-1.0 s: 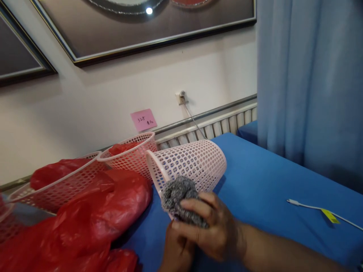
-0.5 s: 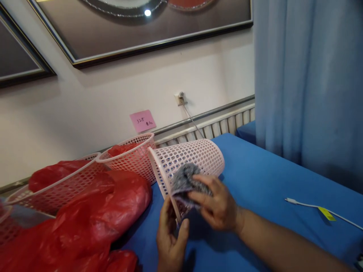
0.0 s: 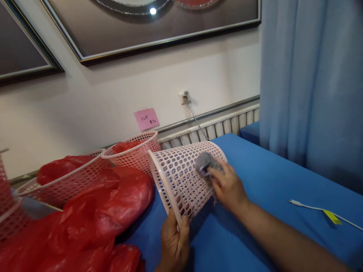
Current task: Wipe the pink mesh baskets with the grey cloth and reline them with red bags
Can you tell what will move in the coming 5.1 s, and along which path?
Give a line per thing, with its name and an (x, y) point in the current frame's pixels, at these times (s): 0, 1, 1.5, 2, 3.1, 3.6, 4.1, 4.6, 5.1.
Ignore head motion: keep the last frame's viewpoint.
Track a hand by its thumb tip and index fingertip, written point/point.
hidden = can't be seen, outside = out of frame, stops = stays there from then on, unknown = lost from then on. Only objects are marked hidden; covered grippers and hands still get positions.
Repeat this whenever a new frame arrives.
pink mesh basket: (186, 178) (189, 170) (195, 176) (195, 174) hidden (186, 175) (178, 180) (182, 173) (186, 179)
grey cloth: (208, 168) (193, 177) (212, 162) (206, 172) (200, 179) (214, 170) (200, 182) (193, 196) (223, 165)
left hand: (184, 215)/(185, 198) (202, 217)/(203, 206) (209, 231)/(208, 201) (184, 208)/(188, 193) unknown
right hand: (216, 176)/(207, 168) (210, 198)/(195, 189) (219, 184)/(206, 171) (216, 184)/(206, 171) (214, 199)/(202, 190) (222, 171)/(215, 160) (210, 189)/(197, 179) (205, 212)/(192, 204) (226, 167)/(219, 158)

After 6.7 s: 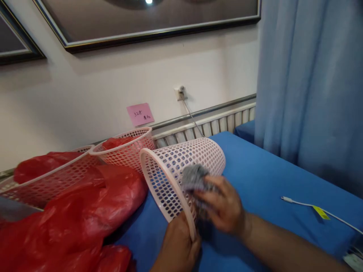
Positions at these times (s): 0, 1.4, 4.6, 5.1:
grey cloth: (196, 183) (187, 202) (193, 193) (201, 183)
right hand: (210, 199)/(197, 191) (193, 237)/(182, 226) (208, 216)/(201, 197) (214, 200)/(203, 184)

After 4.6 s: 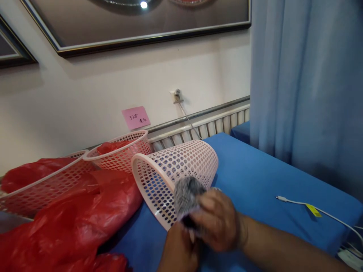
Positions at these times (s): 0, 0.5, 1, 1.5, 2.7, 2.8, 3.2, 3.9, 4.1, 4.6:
pink mesh basket: (175, 178) (176, 178) (179, 184) (163, 191) (178, 181) (180, 180) (168, 178) (175, 172) (175, 174) (180, 174)
grey cloth: (188, 198) (197, 187) (217, 156) (193, 191) (203, 173) (221, 160) (203, 171) (209, 159) (208, 160) (219, 166)
left hand: (195, 240)/(204, 214) (197, 236)/(208, 207) (208, 244)/(205, 205) (198, 239)/(192, 206) unknown
right hand: (205, 220)/(196, 201) (210, 204)/(199, 188) (220, 171)/(212, 156) (203, 211)/(191, 196) (215, 186)/(206, 168) (222, 165)/(216, 151) (206, 185)/(199, 169) (207, 164)/(204, 152) (204, 172)/(201, 158) (214, 159)/(211, 149)

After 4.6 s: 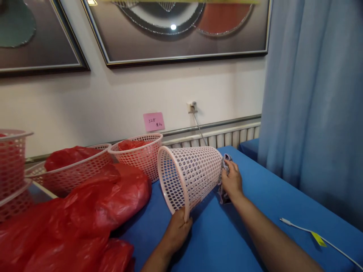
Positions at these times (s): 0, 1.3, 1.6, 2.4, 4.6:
grey cloth: (225, 175) (208, 176) (199, 192) (205, 188) (224, 186)
left hand: (192, 221)/(203, 199) (202, 228)/(204, 200) (196, 222)/(195, 201) (199, 221)/(209, 200) (208, 227)/(206, 202)
right hand: (222, 168)/(220, 159) (209, 192)/(204, 177) (196, 219)/(184, 203) (207, 199)/(203, 183) (228, 166)/(229, 163)

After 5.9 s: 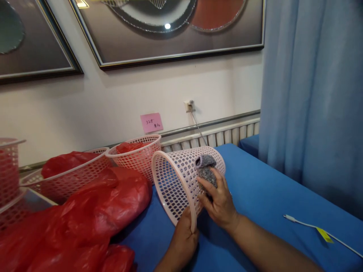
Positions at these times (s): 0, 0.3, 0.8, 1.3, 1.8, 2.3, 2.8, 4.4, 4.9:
pink mesh basket: (186, 181) (186, 182) (191, 180) (190, 181) (189, 183) (186, 180) (191, 178) (192, 179) (195, 176)
grey cloth: (206, 173) (226, 166) (230, 169) (194, 195) (228, 172) (225, 172) (223, 165) (220, 166) (192, 189)
right hand: (200, 194)/(198, 179) (221, 169)/(220, 159) (226, 168)/(223, 157) (204, 221)/(189, 206) (227, 171)/(223, 160) (224, 174)/(220, 162) (220, 181)/(212, 169) (226, 178)/(216, 164) (204, 227)/(186, 210)

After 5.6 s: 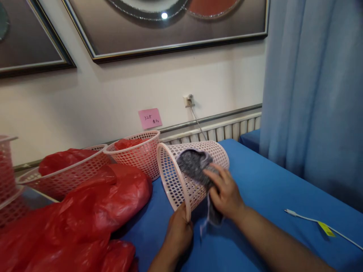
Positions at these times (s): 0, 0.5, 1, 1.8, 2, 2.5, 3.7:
pink mesh basket: (191, 174) (192, 172) (189, 176) (185, 181) (187, 179) (188, 178) (189, 182)
grey cloth: (199, 171) (195, 183) (199, 174) (210, 175) (201, 176) (201, 176) (230, 178)
left hand: (191, 221)/(204, 203) (198, 218)/(205, 197) unknown
right hand: (217, 187)/(206, 171) (209, 203)/(193, 190) (213, 199)/(197, 187) (217, 190)/(208, 175) (215, 195)/(204, 180) (216, 194)/(205, 181) (227, 162)/(230, 152)

